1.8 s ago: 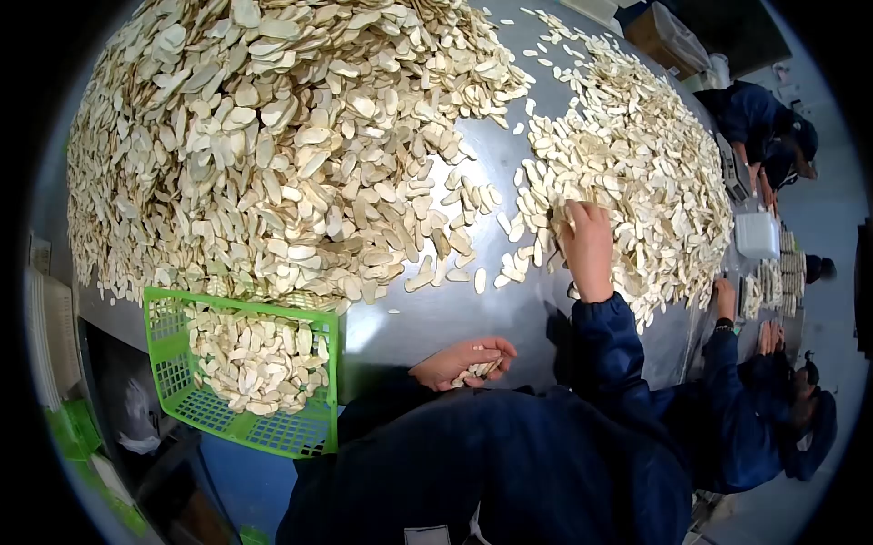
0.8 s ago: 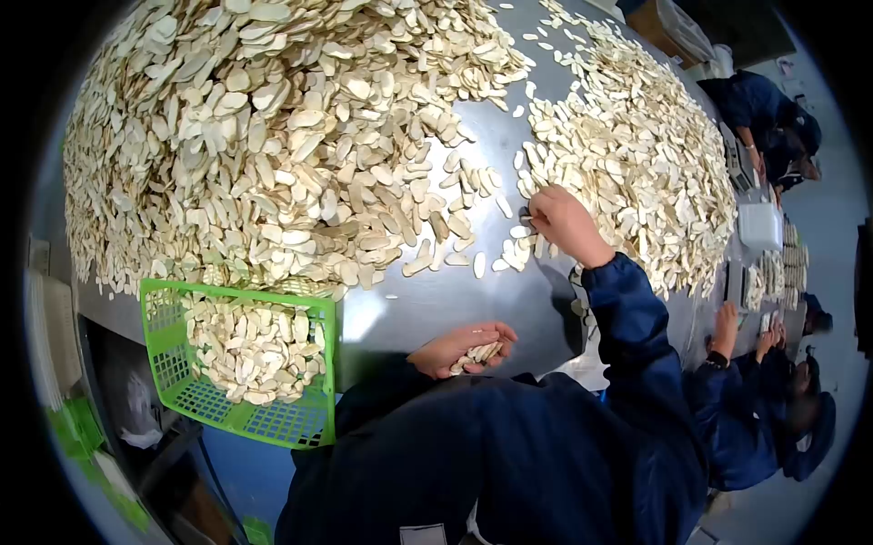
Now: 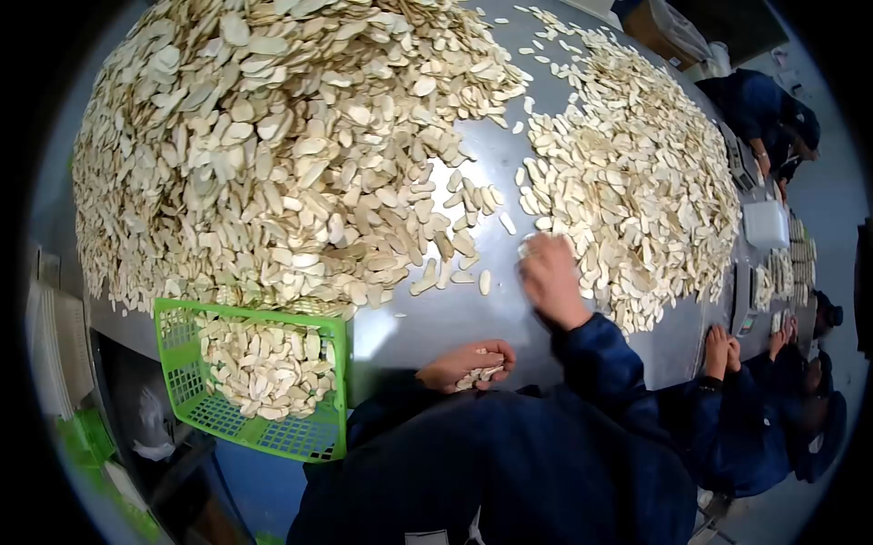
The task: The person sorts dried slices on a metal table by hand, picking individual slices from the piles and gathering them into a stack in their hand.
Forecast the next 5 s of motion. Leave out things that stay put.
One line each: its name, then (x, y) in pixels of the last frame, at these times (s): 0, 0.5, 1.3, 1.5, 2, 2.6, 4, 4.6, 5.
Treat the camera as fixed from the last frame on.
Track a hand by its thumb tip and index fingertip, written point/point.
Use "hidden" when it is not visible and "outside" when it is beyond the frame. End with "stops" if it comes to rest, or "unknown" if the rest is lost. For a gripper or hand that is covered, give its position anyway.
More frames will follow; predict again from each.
right hand: (526, 274)/(525, 264) (460, 224)/(456, 198) (533, 230)/(518, 211) (496, 209)/(493, 187) (497, 228)/(482, 216) (468, 272)/(469, 268) (444, 263)/(444, 269) (371, 299)/(371, 293) (453, 272)/(435, 255)

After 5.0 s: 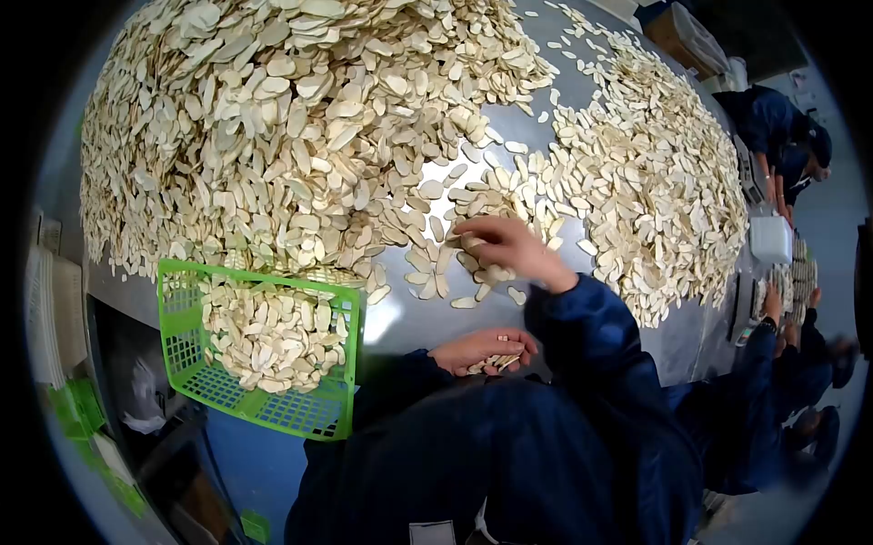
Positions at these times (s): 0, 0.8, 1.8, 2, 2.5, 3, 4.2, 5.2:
handful of dried slices: (494, 362) (495, 361) (487, 334) (489, 337) (454, 356) (434, 354) (478, 353) (478, 354)
left hand: (524, 347)/(533, 352) (523, 345)/(533, 349) (493, 299)/(513, 302) (494, 298)/(516, 303) (468, 324)/(474, 332) (428, 320)/(438, 314) (495, 322)/(506, 334) (494, 327)/(510, 335)
right hand: (475, 249)/(458, 231) (521, 186)/(522, 178) (579, 241)/(521, 247) (602, 251)/(570, 238) (553, 278)/(553, 268) (506, 360)/(505, 349) (545, 253)/(552, 237) (536, 197)/(535, 183)

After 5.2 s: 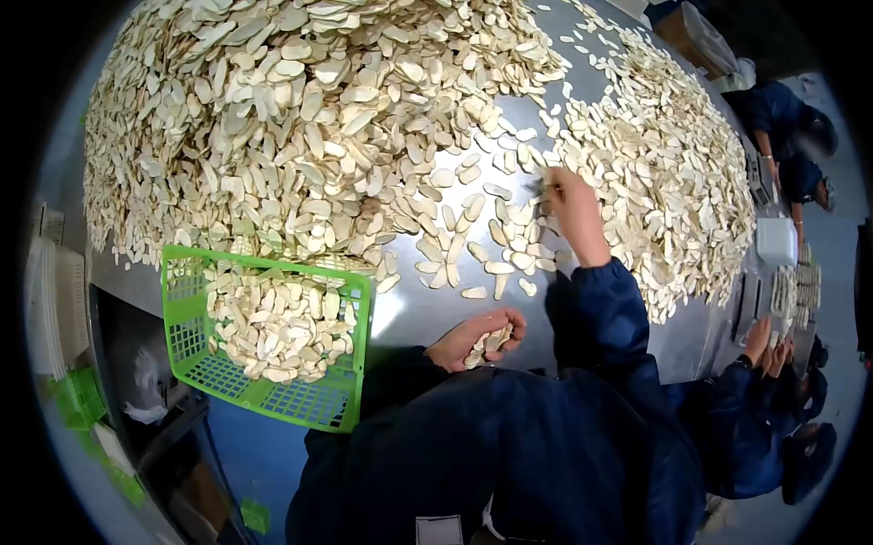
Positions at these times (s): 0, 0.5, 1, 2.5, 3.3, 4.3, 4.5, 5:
handful of dried slices: (488, 345) (494, 363) (487, 351) (494, 349) (484, 366) (453, 393) (453, 408) (453, 363)
left hand: (506, 317)/(521, 326) (508, 383)/(525, 374) (506, 326)/(518, 333) (509, 316)/(528, 328) (510, 359)/(519, 367) (477, 397)/(476, 398) (480, 415)/(478, 414) (452, 332)/(470, 331)
right hand: (549, 188)/(548, 175) (451, 294)/(450, 286) (555, 215)/(562, 207) (535, 309)/(519, 294) (533, 171)/(537, 159) (519, 368)/(523, 347) (507, 376)/(507, 354) (509, 323)/(515, 320)

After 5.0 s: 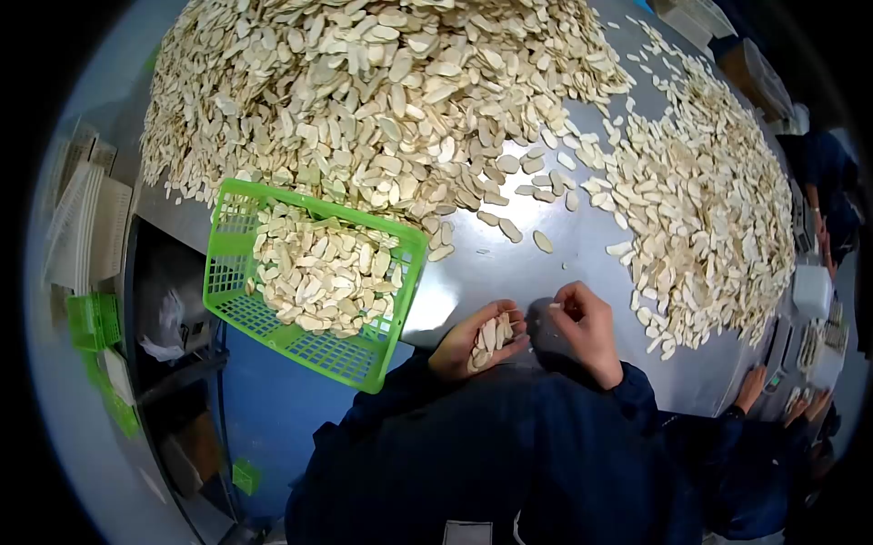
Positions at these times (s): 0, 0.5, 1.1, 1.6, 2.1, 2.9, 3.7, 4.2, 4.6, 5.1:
handful of dried slices: (491, 339) (491, 330) (506, 328) stops
left hand: (495, 308)/(513, 310) (503, 296)/(516, 307) (520, 300)/(539, 313) (522, 292)/(538, 304) (525, 292)/(542, 304) (527, 286)/(541, 304) (528, 293)/(540, 314) stops
right hand: (553, 308)/(558, 306) (474, 202)/(474, 189) (420, 205)/(428, 177) (563, 151)/(554, 132) (565, 165)/(555, 150) (510, 220)/(514, 213) (511, 202)/(513, 184) (628, 209)/(627, 195) (591, 242)/(594, 230) (591, 267)/(593, 251)

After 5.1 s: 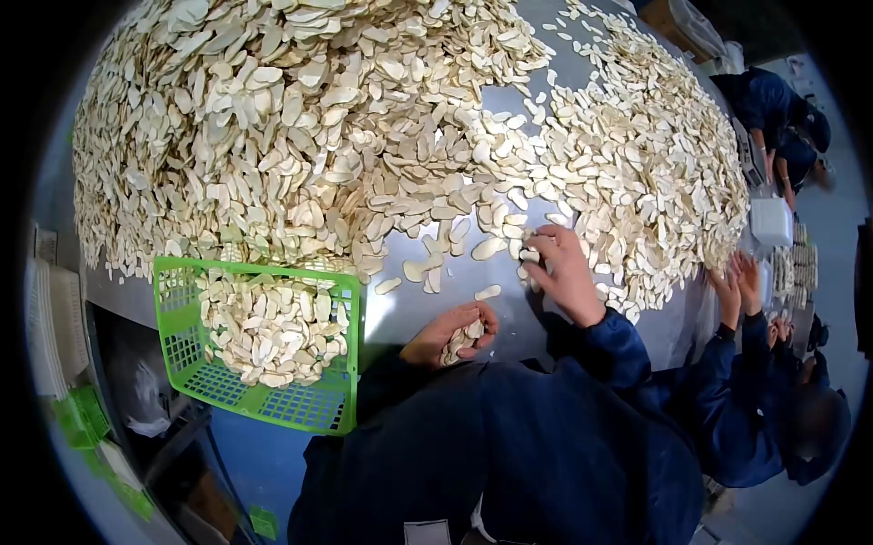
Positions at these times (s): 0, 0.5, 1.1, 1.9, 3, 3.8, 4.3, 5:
handful of dried slices: (462, 341) (463, 342) (464, 342) (463, 362) (469, 361) (467, 361) (472, 354) (477, 343)
smaller pile of dried slices: (649, 169) (649, 169) (649, 169) (649, 169) (654, 162) (687, 158) (690, 183) (702, 181)
left hand: (477, 308)/(489, 322) (476, 310)/(490, 321) (478, 311)/(491, 323) (491, 344)/(500, 354) (498, 347)/(506, 354) (491, 342)/(500, 346) (488, 336)/(497, 341) (484, 314)/(494, 323)
right hand: (535, 263)/(534, 247) (494, 226)/(505, 213) (491, 203)/(492, 192) (446, 218)/(423, 201) (600, 216)/(602, 201) (639, 186)/(642, 169) (545, 318)/(560, 269) (674, 234)/(685, 213)

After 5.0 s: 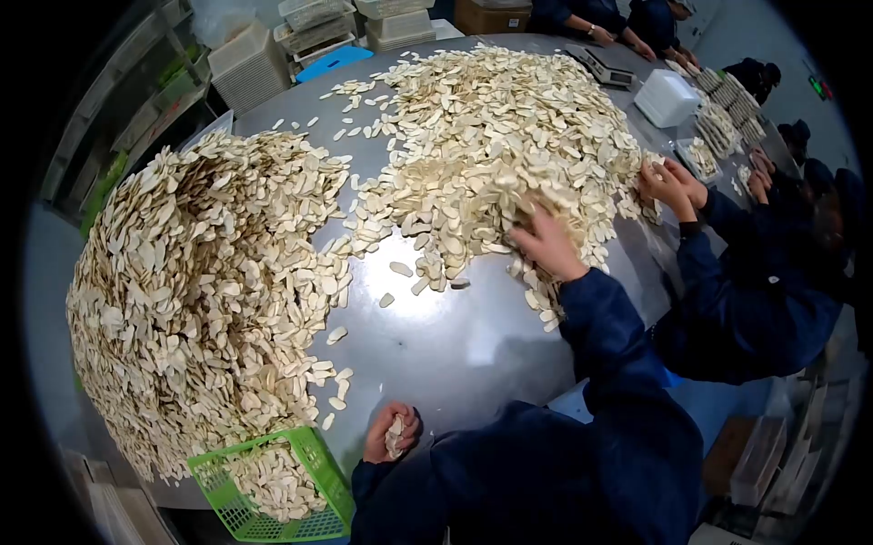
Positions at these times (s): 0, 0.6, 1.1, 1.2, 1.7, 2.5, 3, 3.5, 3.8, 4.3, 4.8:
smaller pile of dried slices: (502, 161) (513, 171) (505, 167) (500, 167) (491, 161) (525, 145) (491, 141) (407, 162) (456, 156) (397, 200) (397, 200)
right hand: (512, 233)/(517, 201) (528, 325)/(522, 306) (613, 239)/(613, 231) (604, 229)/(606, 219) (400, 265)/(393, 252) (497, 207)/(497, 193) (549, 151)/(550, 132) (349, 264)/(335, 244) (419, 173)/(417, 161) (344, 310)/(326, 321) (376, 329)/(367, 315)

